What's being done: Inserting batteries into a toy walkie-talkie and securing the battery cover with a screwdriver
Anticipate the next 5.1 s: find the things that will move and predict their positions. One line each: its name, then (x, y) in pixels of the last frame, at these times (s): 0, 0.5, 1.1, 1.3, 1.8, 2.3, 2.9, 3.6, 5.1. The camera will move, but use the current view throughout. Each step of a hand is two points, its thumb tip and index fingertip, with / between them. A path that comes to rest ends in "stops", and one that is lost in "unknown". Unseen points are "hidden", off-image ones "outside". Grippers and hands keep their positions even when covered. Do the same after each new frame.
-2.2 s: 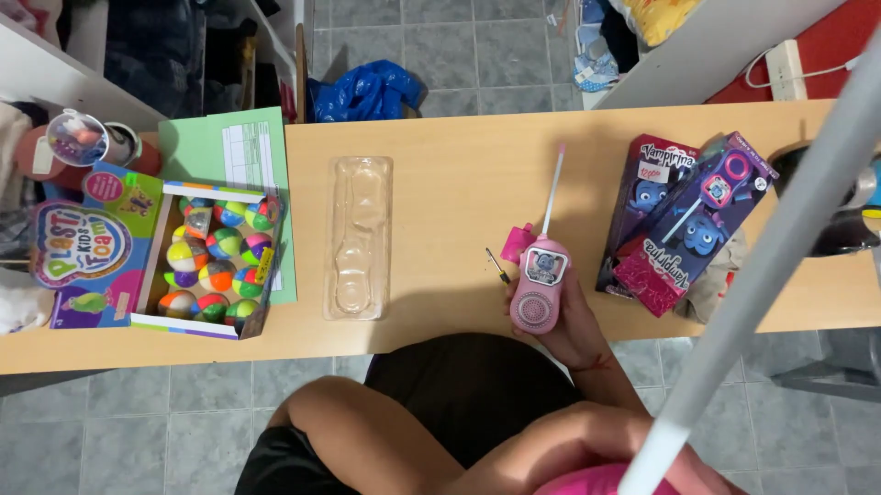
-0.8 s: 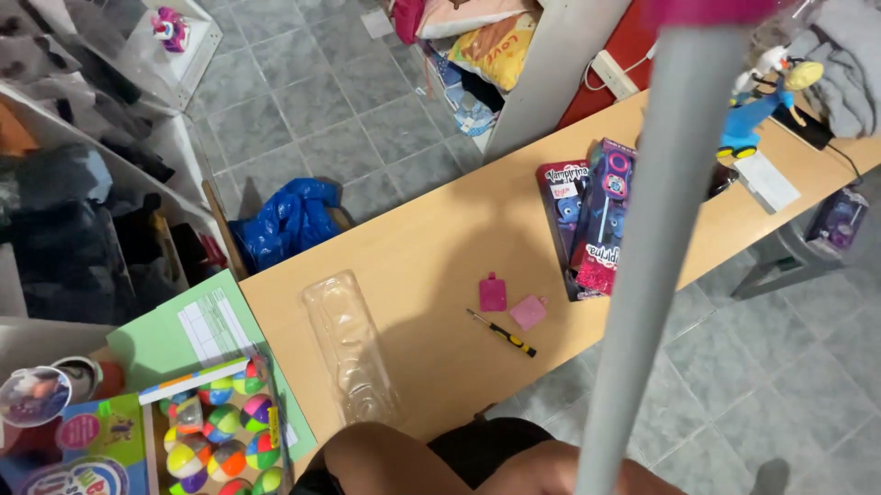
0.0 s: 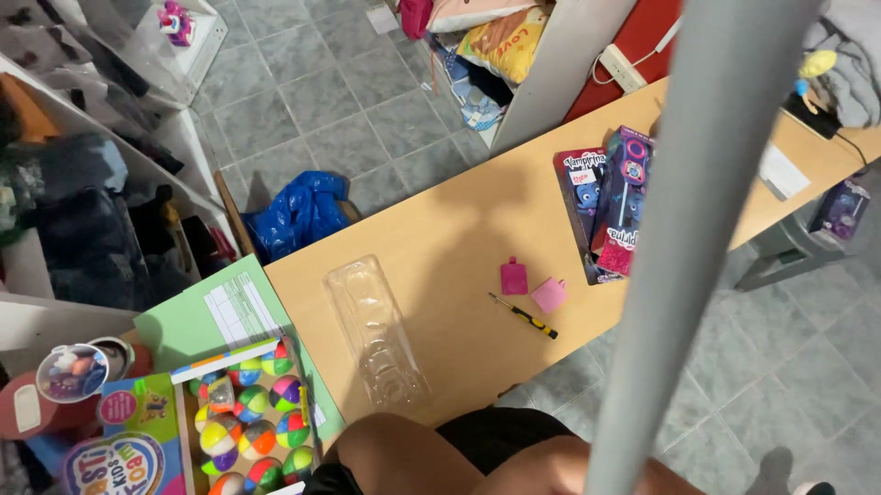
light pink toy walkie-talkie: hidden outside (603, 338) (556, 311) (522, 307) (535, 290) (479, 342) (464, 404) (503, 351)
dark pink toy walkie-talkie: hidden (483, 339) (471, 375) (460, 359) (457, 324) stops
black and silver battery: hidden hidden hidden hidden hidden hidden (482, 362) (464, 425) hidden

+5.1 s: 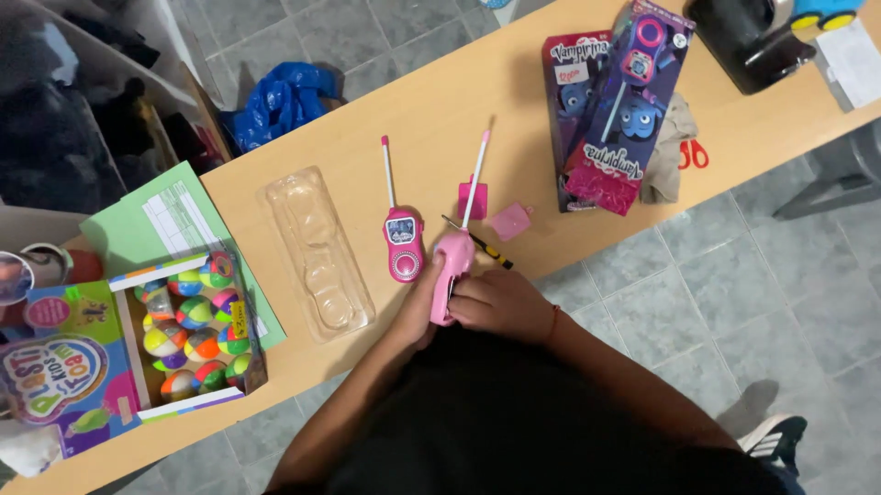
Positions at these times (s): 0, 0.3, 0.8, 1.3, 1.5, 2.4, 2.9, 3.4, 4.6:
light pink toy walkie-talkie: (450, 276) (446, 271) (468, 326) (467, 331) (459, 336) (353, 299) (346, 345) (402, 308) (400, 290)
black and silver battery: hidden hidden hidden hidden hidden hidden (506, 171) (495, 190) (495, 190)
black and silver battery: hidden (439, 287) hidden hidden hidden (340, 318) (334, 361) (390, 327) hidden
left hand: (439, 260)/(457, 268) (425, 232)/(464, 248) (464, 253)/(476, 266) (469, 248)/(482, 262) (470, 252)/(483, 267) (320, 272)/(384, 282) (309, 322)/(360, 298) (384, 281)/(414, 286) (390, 272)/(421, 261)
right hand: (448, 311)/(443, 297) (452, 300)/(444, 294) (451, 325)/(443, 324) (453, 332)/(438, 327) (448, 338)/(440, 331) (519, 210)/(514, 200) (509, 189)/(508, 155) (400, 337)/(395, 328) (396, 314)/(398, 294)

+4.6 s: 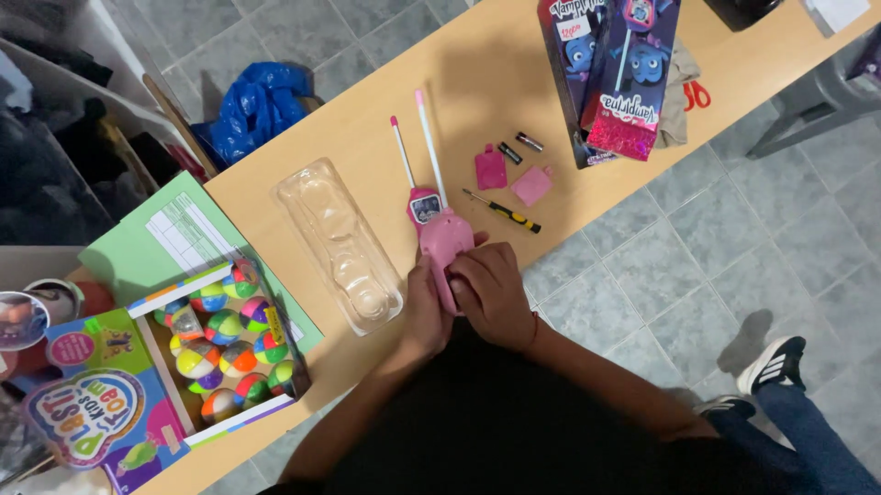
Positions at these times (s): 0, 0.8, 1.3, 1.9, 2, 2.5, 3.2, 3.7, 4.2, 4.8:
light pink toy walkie-talkie: (449, 258) (436, 230) (390, 220) (379, 223) stops
dark pink toy walkie-talkie: (428, 214) (428, 214) (428, 214) (427, 214) (429, 216) (416, 231) (423, 286) (413, 290) (431, 281) (473, 247)
black and silver battery: hidden hidden hidden hidden hidden hidden (429, 305) (418, 307) (449, 280) (482, 245)
black and silver battery: hidden hidden hidden hidden hidden hidden (422, 309) (413, 313) (453, 290) (472, 243)
left hand: (435, 243)/(461, 228) (434, 217)/(410, 200) (406, 217)/(369, 205) (448, 238)/(432, 197) (446, 235)/(425, 193) (445, 255)/(408, 204) (414, 274)/(400, 247) (401, 276)/(392, 247) (447, 311)/(408, 245) (450, 247)/(465, 220)
right hand: (451, 282)/(449, 263) (544, 184)/(547, 173) (552, 187)/(557, 159) (555, 219)/(531, 238) (539, 220)/(517, 233) (442, 267)/(432, 235) (438, 290)/(435, 281) (432, 304)/(453, 299) (480, 280)/(467, 291) (486, 228)/(490, 214)

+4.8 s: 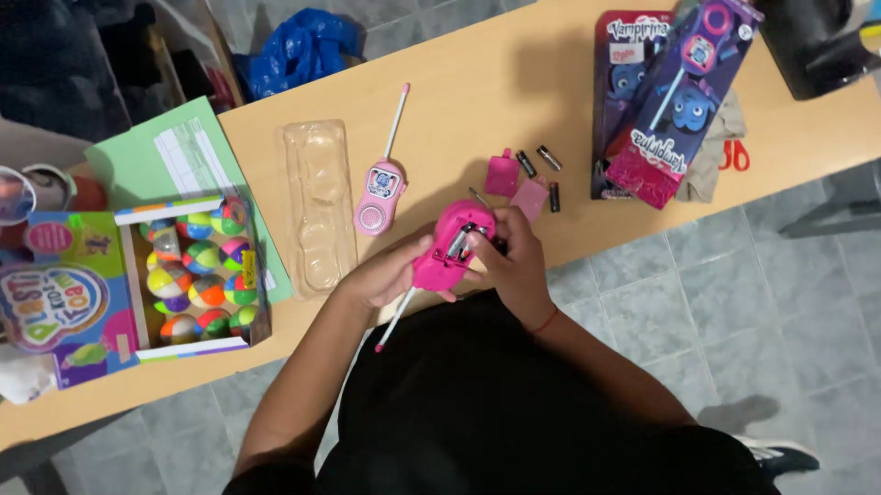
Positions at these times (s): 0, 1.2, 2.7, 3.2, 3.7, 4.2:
dark pink toy walkie-talkie: (454, 246) (511, 216) (449, 237) (434, 239) (428, 253) (396, 291)
black and silver battery: (463, 246) (529, 197) hidden (557, 194) stops
black and silver battery: (456, 242) hidden (458, 224) (450, 227) (451, 243) hidden
left hand: (430, 239)/(457, 218) (516, 209)/(515, 189) (443, 221)/(455, 214) (423, 223)/(444, 215) (410, 246)/(434, 230) (348, 250)/(418, 259)
right hand: (475, 231)/(485, 218) (529, 210)/(547, 181) (538, 175)/(560, 149) (520, 216)/(521, 201) (454, 262)/(456, 249) (394, 327)/(408, 317)

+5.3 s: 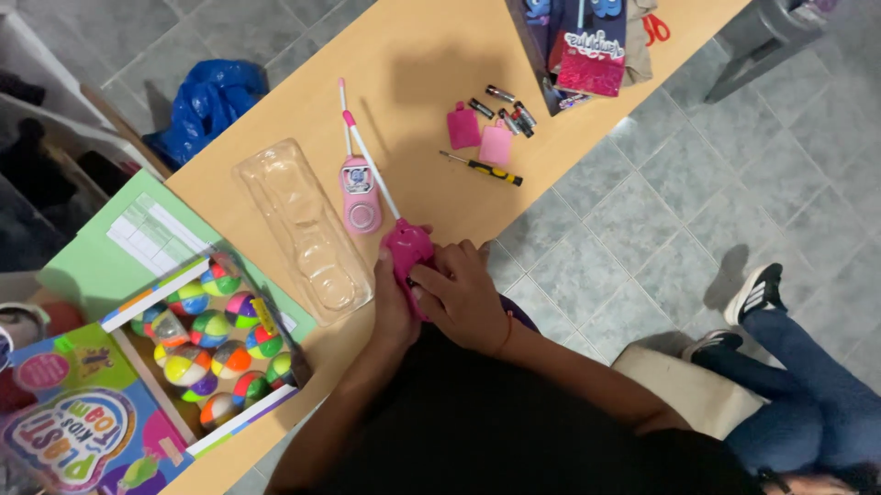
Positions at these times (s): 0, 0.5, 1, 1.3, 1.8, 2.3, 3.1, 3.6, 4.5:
dark pink toy walkie-talkie: (413, 264) (433, 240) (421, 223) (433, 233) (431, 239) (426, 256) (397, 266) (399, 271) (420, 233)
dark pink battery cover: (463, 128) (463, 128) (463, 128) (463, 128) (463, 128) (463, 128) (463, 128) (463, 128) (431, 197)
left hand: (382, 249)/(428, 227) (415, 218)/(447, 209) (376, 194)/(430, 182) (371, 209)/(439, 185) (363, 228)/(443, 188) (395, 230)/(419, 225) (362, 232)/(404, 227) (366, 243)/(406, 246) (380, 212)/(410, 206)
right hand: (414, 284)/(406, 270) (447, 257)/(457, 244) (525, 125)/(521, 116) (502, 118)/(507, 96) (523, 115)/(521, 92) (460, 160)/(463, 160) (489, 163)/(500, 136) (490, 167)/(504, 129) (436, 227)/(427, 159)

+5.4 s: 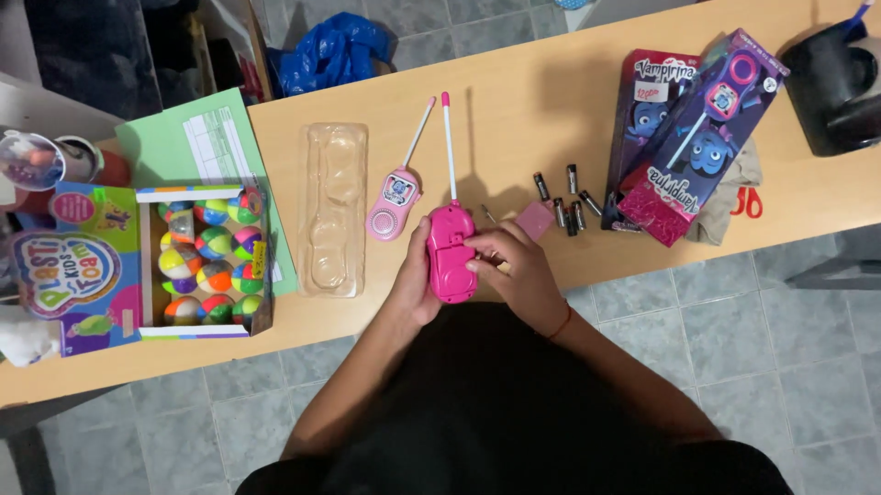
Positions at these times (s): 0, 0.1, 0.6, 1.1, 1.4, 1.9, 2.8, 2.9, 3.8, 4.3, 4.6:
dark pink toy walkie-talkie: (452, 254) (450, 255) (427, 268) (415, 275) (401, 284) (380, 297) (368, 295) (365, 298) (376, 308) (411, 298) (424, 294)
dark pink battery cover: (454, 267) (451, 269) (431, 282) (418, 290) (403, 299) (377, 312) (365, 310) (362, 312) (371, 321) (406, 313) (420, 308)
left hand: (429, 221)/(456, 215) (429, 221)/(461, 215) (444, 260)/(444, 242) (424, 259)/(421, 237) (407, 267)/(408, 241) (390, 276)/(396, 250) (363, 269)/(381, 247) (360, 270)/(379, 249) (372, 279)/(392, 278) (405, 264)/(423, 264) (424, 259)/(443, 254)
right hand: (463, 263)/(465, 241) (461, 265)/(461, 246) (475, 278)/(464, 271) (541, 248)/(521, 230) (487, 238)/(486, 231) (482, 225)/(483, 226) (368, 286)/(371, 282) (364, 287)/(368, 284) (376, 299)/(377, 297) (416, 288)/(416, 285) (432, 281)/(431, 276)

